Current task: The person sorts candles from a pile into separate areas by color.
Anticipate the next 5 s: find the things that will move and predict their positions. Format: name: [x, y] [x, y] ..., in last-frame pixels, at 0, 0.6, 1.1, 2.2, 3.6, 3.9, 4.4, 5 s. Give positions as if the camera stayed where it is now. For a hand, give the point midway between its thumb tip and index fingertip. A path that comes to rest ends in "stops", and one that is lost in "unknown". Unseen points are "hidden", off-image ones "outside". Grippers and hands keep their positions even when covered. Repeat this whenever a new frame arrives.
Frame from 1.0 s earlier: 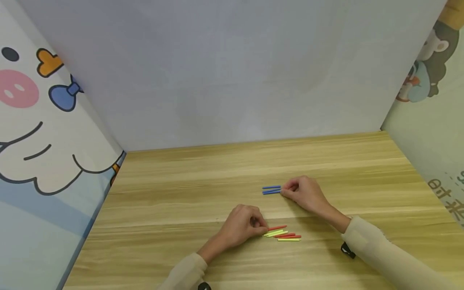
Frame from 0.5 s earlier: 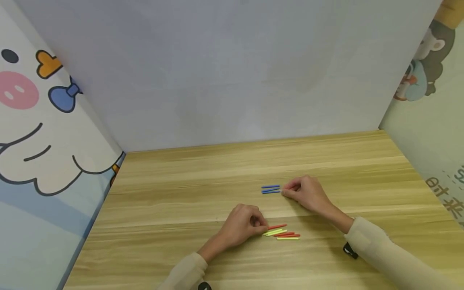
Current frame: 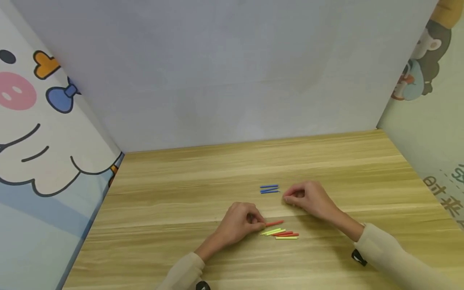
red candle: [274, 223] [268, 220] [256, 214] [235, 205] [214, 215] [212, 216] [206, 216] [205, 212]
left hand: [261, 220] [254, 217] [243, 211] [225, 203] [205, 213] [203, 213] [198, 212] [198, 210]
right hand: [278, 196] [281, 204] [284, 213] [291, 233] stops

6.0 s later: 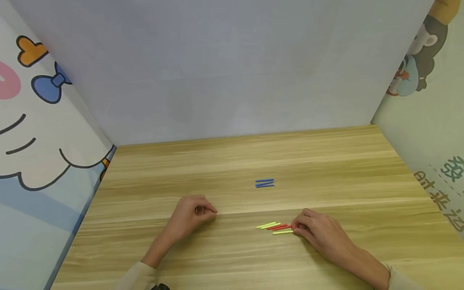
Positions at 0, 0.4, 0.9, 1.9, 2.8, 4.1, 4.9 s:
left hand: [214, 210] [221, 211] [233, 213] [254, 222] [262, 224] [266, 223] [266, 224]

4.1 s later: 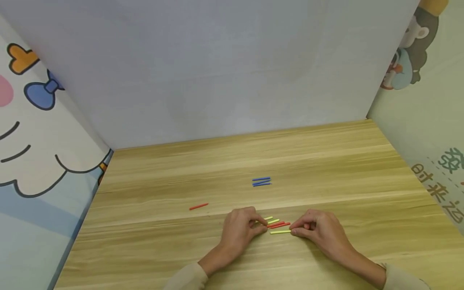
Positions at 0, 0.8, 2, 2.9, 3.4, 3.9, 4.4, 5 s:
red candle: [276, 225] [275, 224] [272, 221] [218, 205] [201, 209] stops
left hand: [263, 222] [263, 222] [258, 215] [208, 204] [192, 208] [189, 207] [190, 206] [195, 205]

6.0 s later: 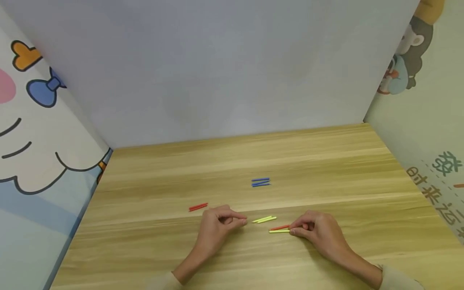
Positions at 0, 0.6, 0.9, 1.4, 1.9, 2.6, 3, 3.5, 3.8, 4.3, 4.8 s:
red candle: [280, 228] [280, 228] [280, 228] [279, 228] [280, 228] [278, 227] [257, 210] [232, 205] [221, 206] [203, 208] [198, 210]
left hand: [243, 215] [261, 222] [264, 224] [267, 224] [268, 225] [266, 223] [247, 209] [223, 205] [212, 206] [196, 207] [190, 208]

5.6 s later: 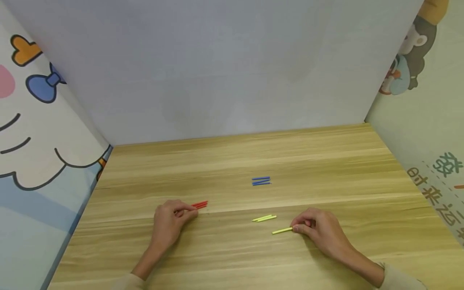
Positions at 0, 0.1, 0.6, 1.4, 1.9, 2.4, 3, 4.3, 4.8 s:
yellow candle: [283, 230] [283, 230] [284, 227] [292, 218] [299, 209] [310, 204] [325, 199] [330, 198] hidden
left hand: [196, 207] [199, 207] [220, 208] [242, 212] [247, 213] [249, 215] stops
right hand: [286, 224] [286, 223] [288, 220] [296, 211] [303, 204] [313, 199] [328, 193] [330, 192] [312, 198]

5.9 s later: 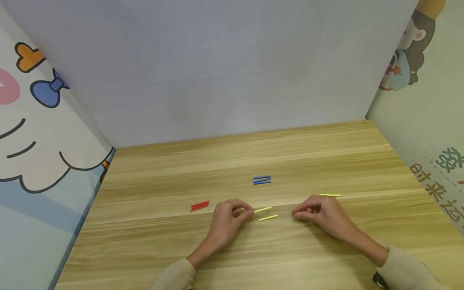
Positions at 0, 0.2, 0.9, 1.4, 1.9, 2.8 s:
yellow candle: [262, 209] [262, 210] [262, 203] [261, 202] [265, 204] [275, 205]
yellow candle: [268, 217] [268, 217] [269, 218] [268, 219] [272, 224] [277, 229]
left hand: [250, 208] [250, 207] [250, 202] [249, 200] [252, 201] [263, 202]
right hand: [288, 210] [285, 212] [272, 213] [271, 213] [275, 217] [281, 221]

